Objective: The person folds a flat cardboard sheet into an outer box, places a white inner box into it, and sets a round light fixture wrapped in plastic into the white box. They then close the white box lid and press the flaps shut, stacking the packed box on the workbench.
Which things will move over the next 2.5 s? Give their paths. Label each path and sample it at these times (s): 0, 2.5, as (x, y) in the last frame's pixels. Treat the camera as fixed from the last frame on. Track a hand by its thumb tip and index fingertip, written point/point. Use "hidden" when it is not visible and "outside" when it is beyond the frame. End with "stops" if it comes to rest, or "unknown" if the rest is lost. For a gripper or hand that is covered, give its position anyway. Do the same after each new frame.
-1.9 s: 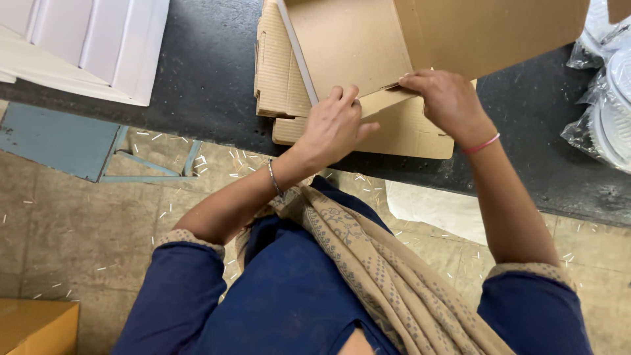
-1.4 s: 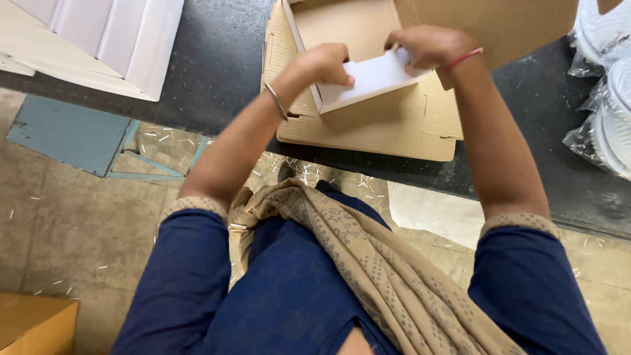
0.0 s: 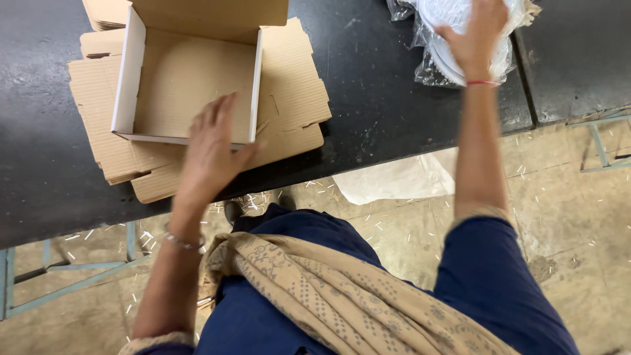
round white light fixture in plastic wrap: (465, 30) (179, 100)
right hand: (428, 23)/outside (265, 25)/(245, 5)

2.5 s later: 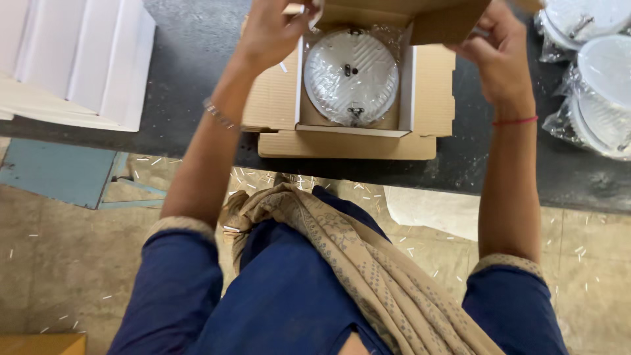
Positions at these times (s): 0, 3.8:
white and brown folding cardboard box: (355, 74) (364, 22)
right hand: (464, 36)/(458, 14) (442, 70)/(410, 83)

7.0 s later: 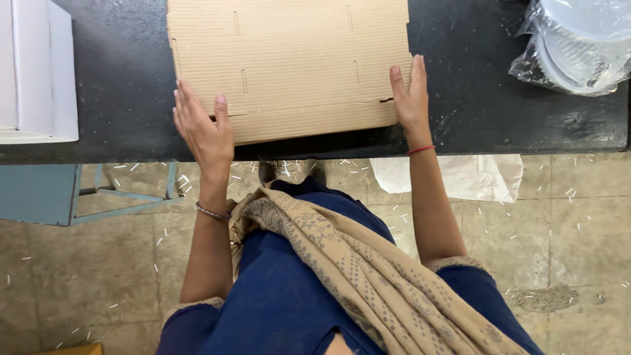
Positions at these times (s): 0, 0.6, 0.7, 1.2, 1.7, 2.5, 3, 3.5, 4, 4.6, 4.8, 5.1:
white and brown folding cardboard box: (294, 57) (315, 46) (321, 45) (311, 53) (311, 67) (308, 62) (313, 72) (311, 71) (303, 62) (300, 68) (303, 74) (315, 62)
left hand: (222, 96)/(180, 80) (223, 100)/(162, 89) (222, 107)/(196, 91) (242, 108)/(229, 84) (318, 121)/(292, 87) (261, 21)/outside (280, 29)/(273, 5) outside outside (262, 140)/(258, 109) (266, 136)/(257, 105) (227, 119)/(214, 92)
right hand: (394, 68)/(417, 56) (424, 66)/(425, 51) (431, 69)/(430, 53) (397, 85)/(398, 68) (307, 115)/(322, 81) (350, 13)/outside (341, 28)/(350, 5) outside outside (337, 155)/(335, 143) (314, 155)/(306, 130) (342, 118)/(321, 111)

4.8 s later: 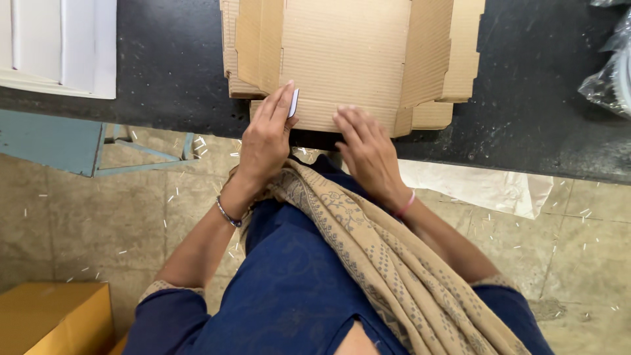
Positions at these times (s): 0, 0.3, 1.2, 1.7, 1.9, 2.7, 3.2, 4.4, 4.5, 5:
white and brown folding cardboard box: (343, 54) (357, 42) (364, 34) (379, 27) (383, 26) (401, 8) (407, 7) (351, 10) (356, 3) (360, 8)
left hand: (295, 117)/(291, 82) (262, 96)/(253, 66) outside outside outside (360, 87)/(353, 62) (382, 55)/(361, 43) (294, 42)/(300, 34) (310, 32)/(311, 14) (363, 93)/(346, 70)
right hand: (341, 144)/(338, 117) (377, 108)/(356, 98) (381, 99)/(365, 92) (388, 96)/(369, 91) (385, 99)/(366, 94) (391, 74)/(387, 58) (386, 60)/(393, 67) (399, 93)/(401, 82) (398, 96)/(403, 68) (428, 70)/(407, 54)

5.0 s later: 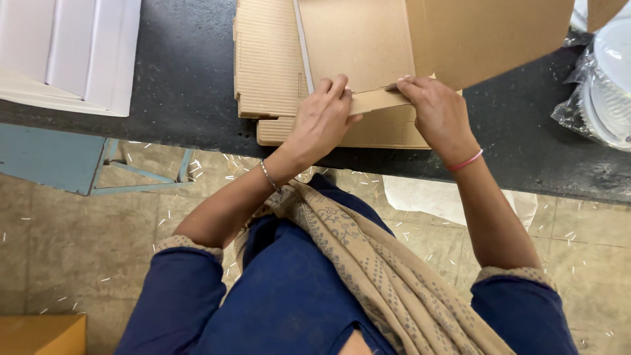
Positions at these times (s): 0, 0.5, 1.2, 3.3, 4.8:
white and brown folding cardboard box: (357, 44) (359, 44) (357, 30) (316, 62) (314, 70)
round white light fixture in plastic wrap: (613, 71) (613, 71) (613, 71) (503, 36) (316, 65)
left hand: (362, 118)/(346, 97) (357, 123)/(347, 102) (354, 73)/(345, 37) (322, 124)/(324, 111) outside
right hand: (420, 99)/(401, 85) (435, 110)/(404, 82) (409, 64)/(389, 33) (563, 40)/(568, 24) (406, 20)/outside

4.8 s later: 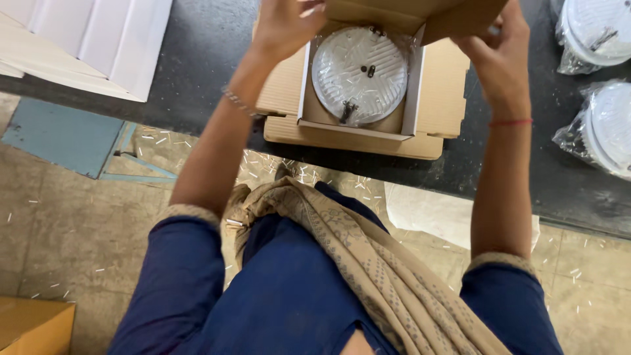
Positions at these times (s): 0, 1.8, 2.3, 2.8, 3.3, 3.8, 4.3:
white and brown folding cardboard box: (360, 79) (380, 3) outside outside (374, 1) (374, 4) (374, 8)
right hand: (462, 37)/(476, 9) outside outside outside (456, 14)/(469, 14) (299, 50)/(311, 61) (273, 113)/(271, 121)

